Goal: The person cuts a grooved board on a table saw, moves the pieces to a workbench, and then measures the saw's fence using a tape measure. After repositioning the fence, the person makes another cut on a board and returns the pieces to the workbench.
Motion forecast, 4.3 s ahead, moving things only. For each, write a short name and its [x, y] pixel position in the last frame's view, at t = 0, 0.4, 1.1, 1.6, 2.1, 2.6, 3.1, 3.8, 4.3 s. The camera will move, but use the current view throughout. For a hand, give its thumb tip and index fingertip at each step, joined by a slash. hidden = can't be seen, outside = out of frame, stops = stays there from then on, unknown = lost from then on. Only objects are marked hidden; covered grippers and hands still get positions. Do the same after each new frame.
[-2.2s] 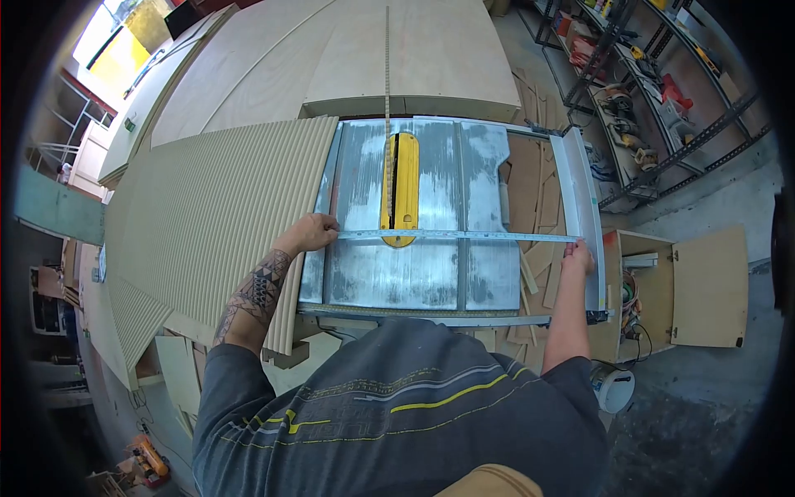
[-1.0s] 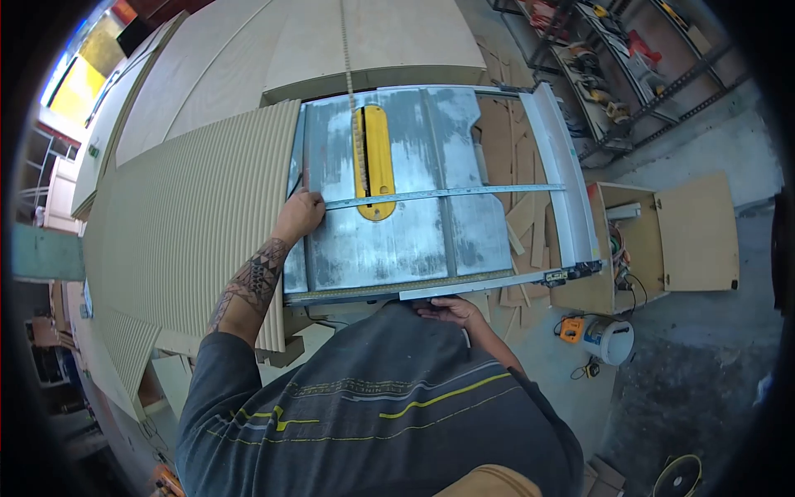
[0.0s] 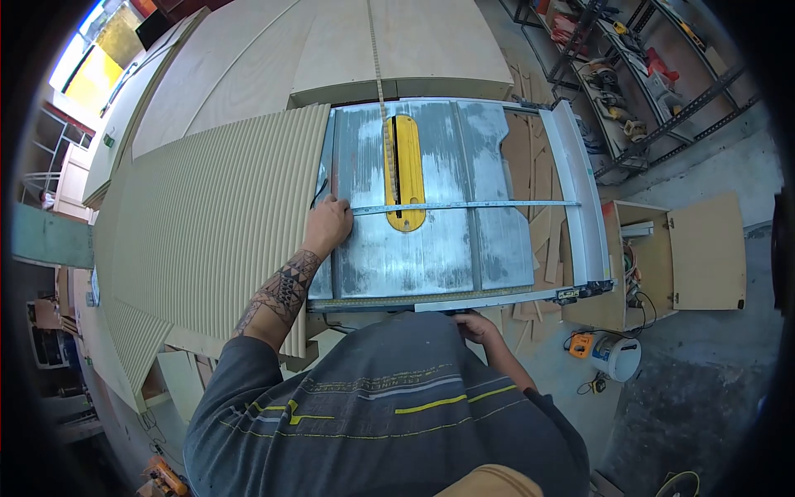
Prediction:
yellow tape measure: [348, 212] [348, 210] [346, 211] [346, 211] [346, 212] [346, 211] [369, 241] [399, 392] [368, 408]
left hand: [347, 210]/[345, 209] [347, 208]/[345, 207] [345, 210]/[344, 210] [344, 209]/[343, 210] [344, 210]/[343, 210] [344, 212]/[343, 211] [370, 245]/[367, 239] [407, 389]/[405, 387] [377, 408]/[373, 401]
right hand: [450, 317]/[447, 315] [448, 314]/[465, 310] [446, 309]/[456, 312] [448, 312]/[459, 315] [448, 311]/[458, 312] [447, 312]/[458, 315] [485, 314]/[480, 308] [506, 281]/[505, 276] [503, 280]/[495, 281]

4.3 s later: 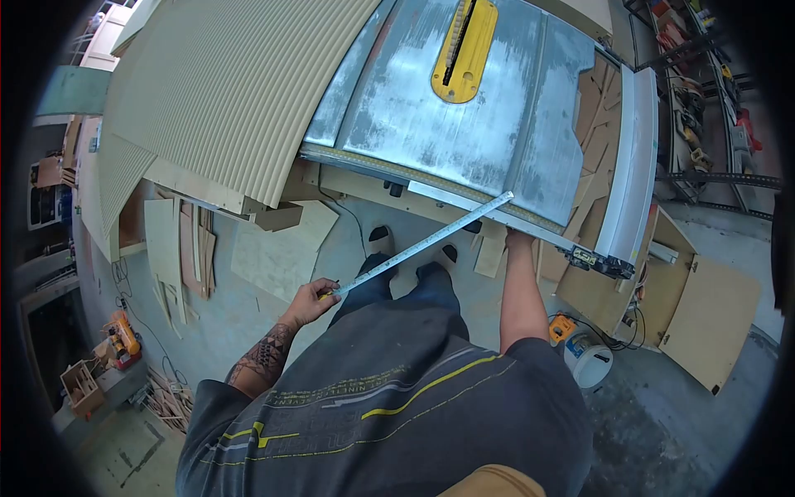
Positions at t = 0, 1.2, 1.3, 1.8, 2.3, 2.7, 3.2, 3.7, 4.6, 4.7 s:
yellow tape measure: [328, 296] [332, 195] [334, 195] [342, 195] [340, 201] [335, 190] [343, 197] [351, 206] [334, 180] [334, 180]
left hand: [338, 298]/[336, 290] [342, 202]/[329, 186] [342, 203]/[331, 186] [344, 193]/[340, 183] [334, 195]/[336, 187] [331, 187]/[335, 179] [343, 184]/[333, 178] [334, 206]/[331, 204] [334, 196]/[329, 191] [335, 216]/[333, 209]
right hand: [528, 213]/[518, 211] [475, 220]/[469, 215] [473, 216]/[468, 212] [446, 218]/[444, 217] [448, 221]/[446, 223] [442, 212]/[439, 211] [399, 207]/[398, 209] [381, 199]/[379, 201] [345, 207]/[342, 210] [341, 218]/[338, 221]

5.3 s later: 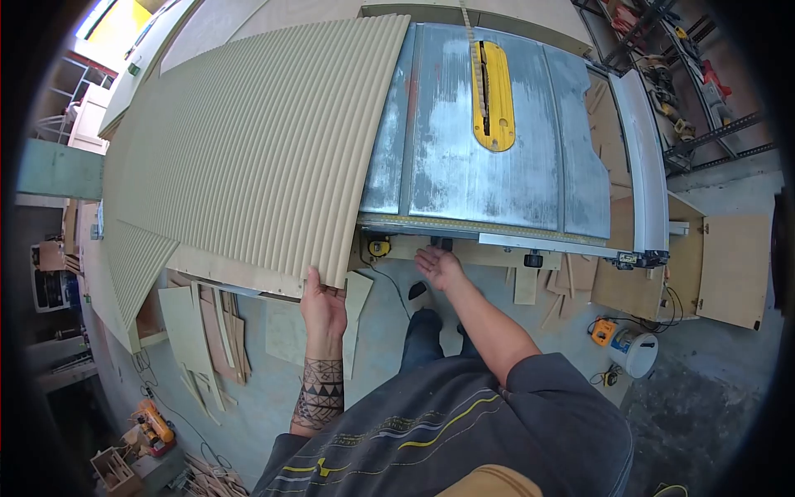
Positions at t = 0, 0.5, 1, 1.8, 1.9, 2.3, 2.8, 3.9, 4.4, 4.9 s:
large grooved board: [261, 149] [252, 136] [293, 157] [233, 240] [223, 245] [253, 277] [329, 337] [442, 334] [453, 336] [446, 320]
left hand: [306, 270]/[318, 260] [286, 272]/[298, 257] [343, 319]/[353, 306] [261, 400]/[272, 388] [254, 409]/[264, 396] [288, 438]/[294, 425] [417, 460]/[425, 463] [315, 415]/[326, 397] [345, 424]/[358, 405] [272, 414]/[283, 393]
right hand: [438, 247]/[426, 245] [579, 246]/[569, 238] [576, 220]/[569, 213] [414, 222]/[413, 214] [413, 222]/[411, 214] [405, 268]/[400, 260] [443, 436]/[433, 427] [584, 395]/[581, 392] [587, 418]/[586, 414] [552, 412]/[540, 399]

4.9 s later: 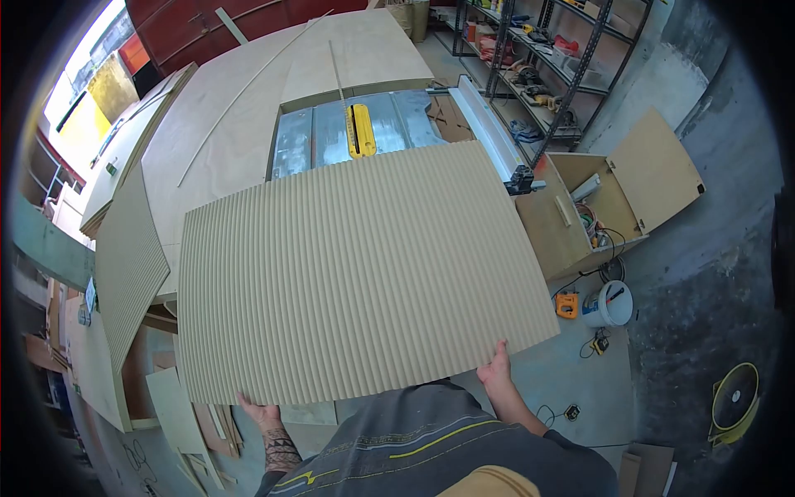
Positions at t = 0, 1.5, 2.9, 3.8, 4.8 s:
large grooved board: [360, 273] [343, 262] [359, 241] [347, 173] [328, 144]
left hand: [240, 390]/[250, 376] [241, 365]/[254, 356] [237, 338]/[250, 330] [239, 282]/[247, 284] [291, 278]/[280, 247]
right hand: [501, 338]/[488, 337] [509, 322]/[497, 322] [500, 295]/[489, 299] [482, 242]/[473, 248] [430, 248]/[438, 219]

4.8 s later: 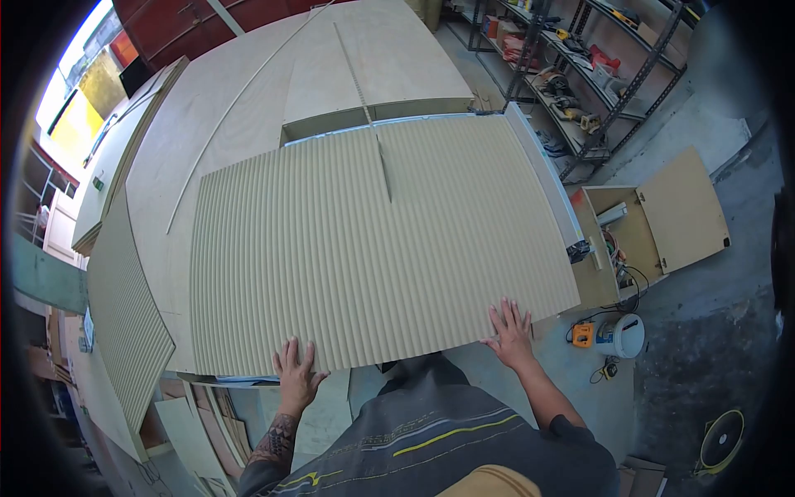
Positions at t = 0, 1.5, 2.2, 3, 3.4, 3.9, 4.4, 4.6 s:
large grooved board: [373, 242] [351, 142] [301, 126] [124, 185] [124, 185] [150, 185] [170, 162] [203, 205]
smaller grooved board piece: hidden hidden [440, 124] [358, 108] [188, 235] [172, 296] [165, 292] [163, 295]
left hand: [326, 376]/[310, 345] [309, 239]/[297, 211] [304, 215]/[292, 190] [323, 168]/[322, 157] [162, 306]/[164, 294] [163, 376]/[165, 371] [150, 358]/[148, 365] [176, 320]/[176, 321]

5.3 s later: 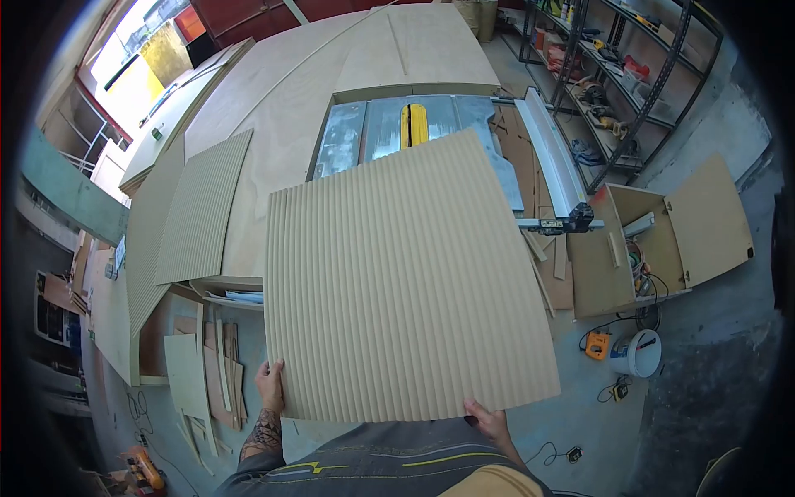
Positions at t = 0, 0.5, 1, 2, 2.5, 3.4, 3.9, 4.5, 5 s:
large grooved board: [404, 286] [416, 355] [435, 428] [400, 375] [437, 315] [479, 105] [396, 59] [420, 74] [414, 29]
left hand: [278, 362]/[278, 360] [302, 370]/[307, 364] [331, 359]/[329, 344] [334, 334]/[328, 316] [335, 308]/[329, 292] [340, 232]/[307, 234] [344, 213]/[309, 211] [357, 254]/[367, 213] [366, 209]/[367, 177]
right hand: [467, 405]/[469, 392] [506, 410]/[505, 399] [532, 394]/[534, 387] [536, 370]/[537, 371] [534, 346]/[537, 347] [527, 270]/[531, 272] [517, 242]/[547, 251] [480, 255]/[491, 221] [479, 208]/[484, 180]

